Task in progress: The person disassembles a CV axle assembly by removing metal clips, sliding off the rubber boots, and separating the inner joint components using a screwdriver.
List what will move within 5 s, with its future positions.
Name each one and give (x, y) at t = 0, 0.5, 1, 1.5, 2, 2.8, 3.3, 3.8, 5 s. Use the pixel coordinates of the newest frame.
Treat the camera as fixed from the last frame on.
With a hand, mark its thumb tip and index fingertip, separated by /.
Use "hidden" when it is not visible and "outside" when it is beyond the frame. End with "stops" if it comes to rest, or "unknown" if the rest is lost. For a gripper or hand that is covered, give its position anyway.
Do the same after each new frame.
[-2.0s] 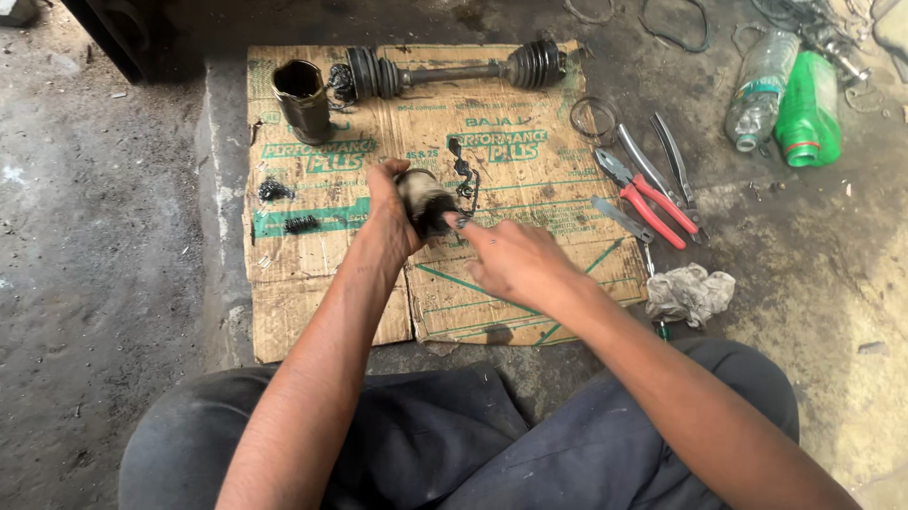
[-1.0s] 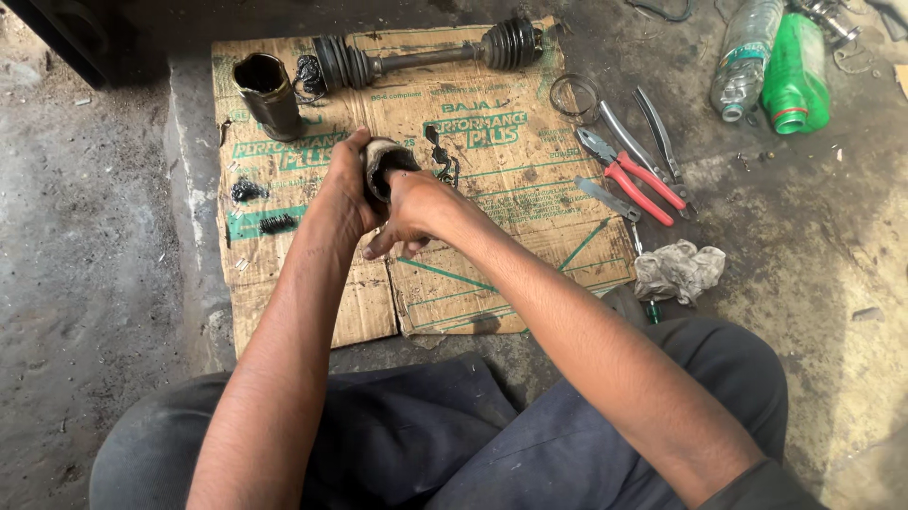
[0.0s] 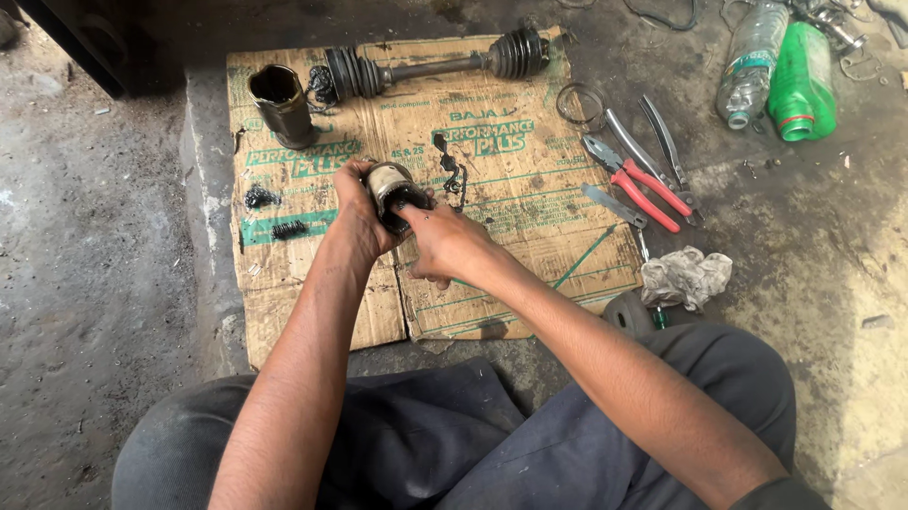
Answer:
greasy metal CV joint housing with stub shaft: (396, 194) (395, 193) (397, 198) (401, 200) (400, 198) (391, 190) (392, 187) (389, 183) (415, 207)
left hand: (370, 162)/(400, 170) (370, 166)/(395, 172) (371, 168)/(400, 173) (374, 171)/(403, 174) (374, 172)/(401, 170) (358, 168)/(388, 159) (353, 172)/(383, 159) (352, 171)/(382, 156) (381, 189)/(401, 195)
right hand: (419, 274)/(402, 210) (419, 277)/(400, 214) (397, 281)/(400, 212) (393, 283)/(406, 212) (412, 280)/(410, 212) (413, 273)/(412, 210) (405, 263)/(415, 205) (409, 272)/(412, 203) (298, 212)/(248, 178)

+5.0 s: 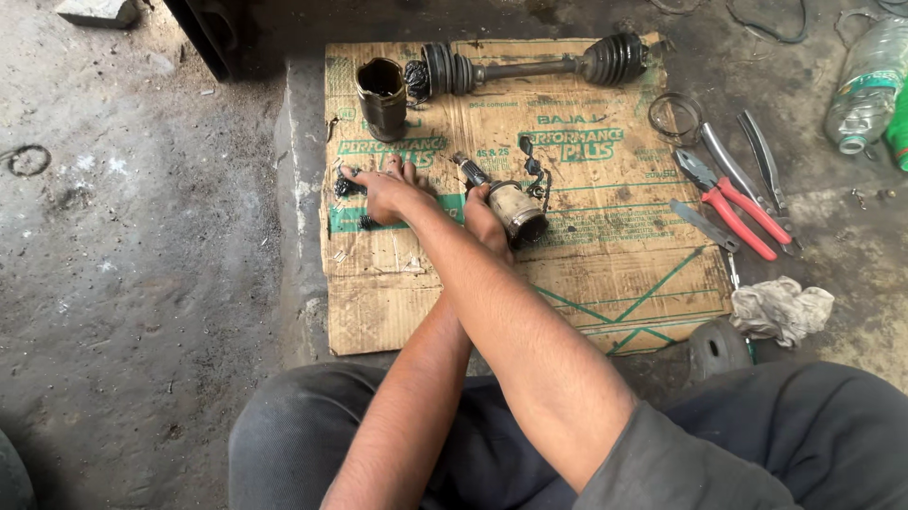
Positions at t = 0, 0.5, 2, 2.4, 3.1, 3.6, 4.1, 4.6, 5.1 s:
greasy metal CV joint housing with stub shaft: (512, 208) (507, 204) (516, 189) stops
left hand: (480, 186)/(499, 195) (474, 179)/(496, 184) (494, 162)/(518, 166) (492, 167)/(516, 171) (489, 167)/(520, 174) (485, 173)/(515, 175) (484, 169)/(513, 172) (474, 171)/(491, 175) (484, 172)/(501, 172)
right hand: (395, 202)/(351, 164) (414, 200)/(400, 177) (541, 270)/(525, 206) (532, 276)/(529, 203) (528, 272)/(525, 191) (523, 278)/(513, 204) (526, 267)/(530, 203) (530, 263)/(527, 204) (537, 267)/(544, 195)

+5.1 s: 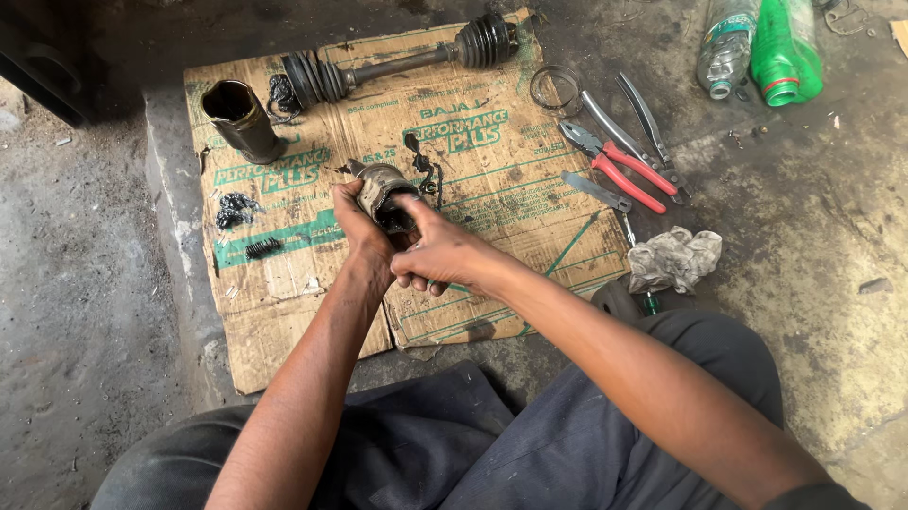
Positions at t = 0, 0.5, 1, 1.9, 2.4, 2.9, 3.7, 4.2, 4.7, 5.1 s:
left hand: (353, 182)/(373, 179) (353, 181)/(380, 182) (358, 181)/(385, 178) (361, 192)/(392, 183) (348, 190)/(382, 182) (341, 184)/(380, 171) (358, 176)/(388, 170) (362, 165)/(388, 166) (351, 159)/(382, 168) (364, 155)/(381, 170)
right hand: (400, 273)/(405, 197) (396, 278)/(391, 216) (409, 234)/(407, 220) (255, 216)/(203, 184) (263, 210)/(237, 189) (322, 213)/(270, 192) (445, 225)/(423, 206) (431, 224)/(421, 218) (419, 248)/(408, 204) (419, 266)/(411, 235)

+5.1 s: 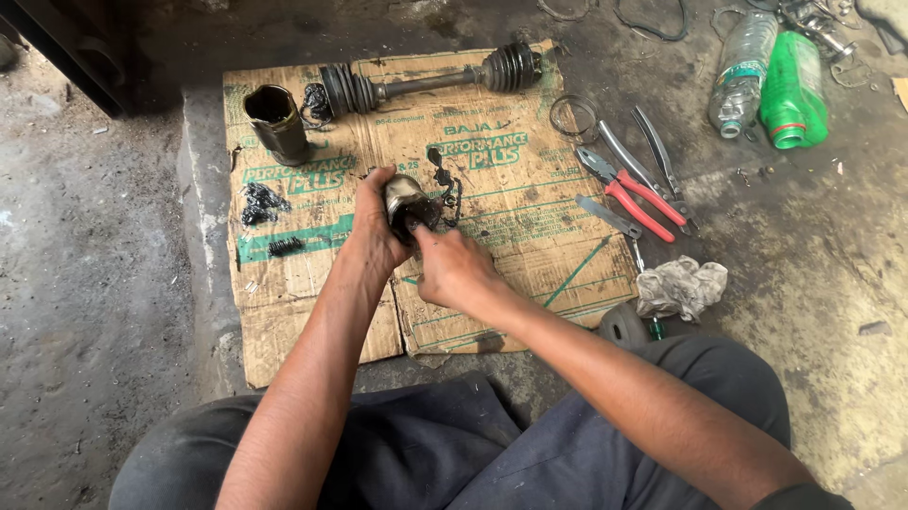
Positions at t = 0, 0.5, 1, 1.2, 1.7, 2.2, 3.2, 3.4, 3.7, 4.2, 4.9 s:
greasy metal CV joint housing with stub shaft: (409, 207) (396, 205) (418, 200) (412, 210) (407, 214) (409, 217) (422, 209) (425, 213) (415, 215) (419, 206) (434, 218)
left hand: (392, 165)/(408, 180) (376, 161)/(402, 177) (387, 164)/(417, 178) (386, 172)/(413, 180) (388, 179)/(413, 188) (389, 181)/(412, 187) (391, 188)/(413, 192) (380, 185)/(401, 191) (373, 193)/(398, 198) (392, 188)/(421, 182) (390, 200)/(408, 195)
right hand: (438, 276)/(431, 246) (397, 271)/(397, 222) (435, 263)/(428, 234) (436, 271)/(429, 249) (413, 295)/(414, 262) (408, 297)/(412, 240) (246, 211)/(232, 171) (271, 205)/(233, 187) (287, 212)/(255, 194) (255, 157)/(273, 194) (249, 234)/(270, 195)

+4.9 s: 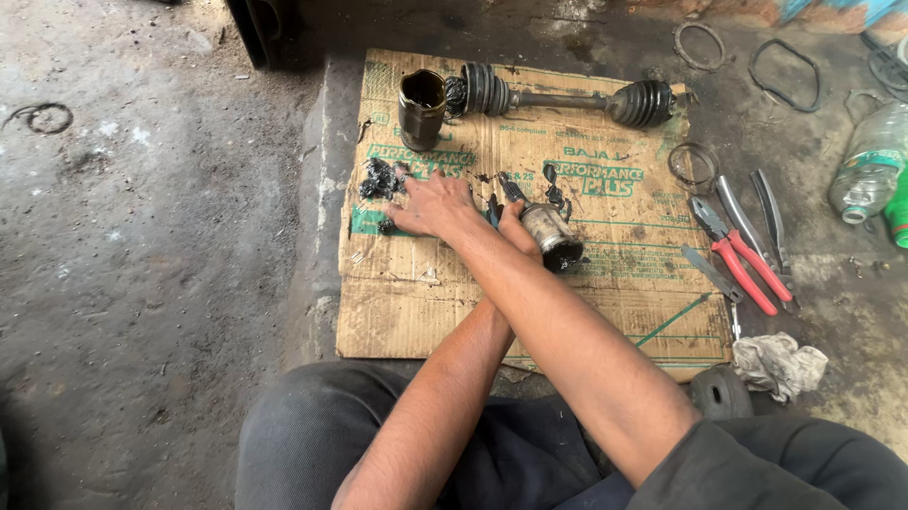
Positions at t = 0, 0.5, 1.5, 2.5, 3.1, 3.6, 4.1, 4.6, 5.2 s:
greasy metal CV joint housing with stub shaft: (549, 234) (548, 217) (544, 208) (537, 217) (537, 219) (532, 222) (529, 218) (537, 229) (538, 231)
left hand: (513, 206)/(526, 206) (510, 193)/(526, 192) (522, 176)/(556, 188) (511, 192)/(536, 190) (512, 193)/(536, 187) (497, 191)/(535, 194) (496, 192)/(522, 200) (497, 206)/(519, 207) (501, 210)/(522, 211)
right hand: (386, 208)/(407, 176) (391, 228)/(434, 222) (594, 277)/(582, 226) (581, 273)/(569, 260) (547, 296)/(553, 265) (533, 297)/(533, 272) (554, 278)/(547, 262) (451, 224)/(444, 185) (418, 202)/(423, 190)

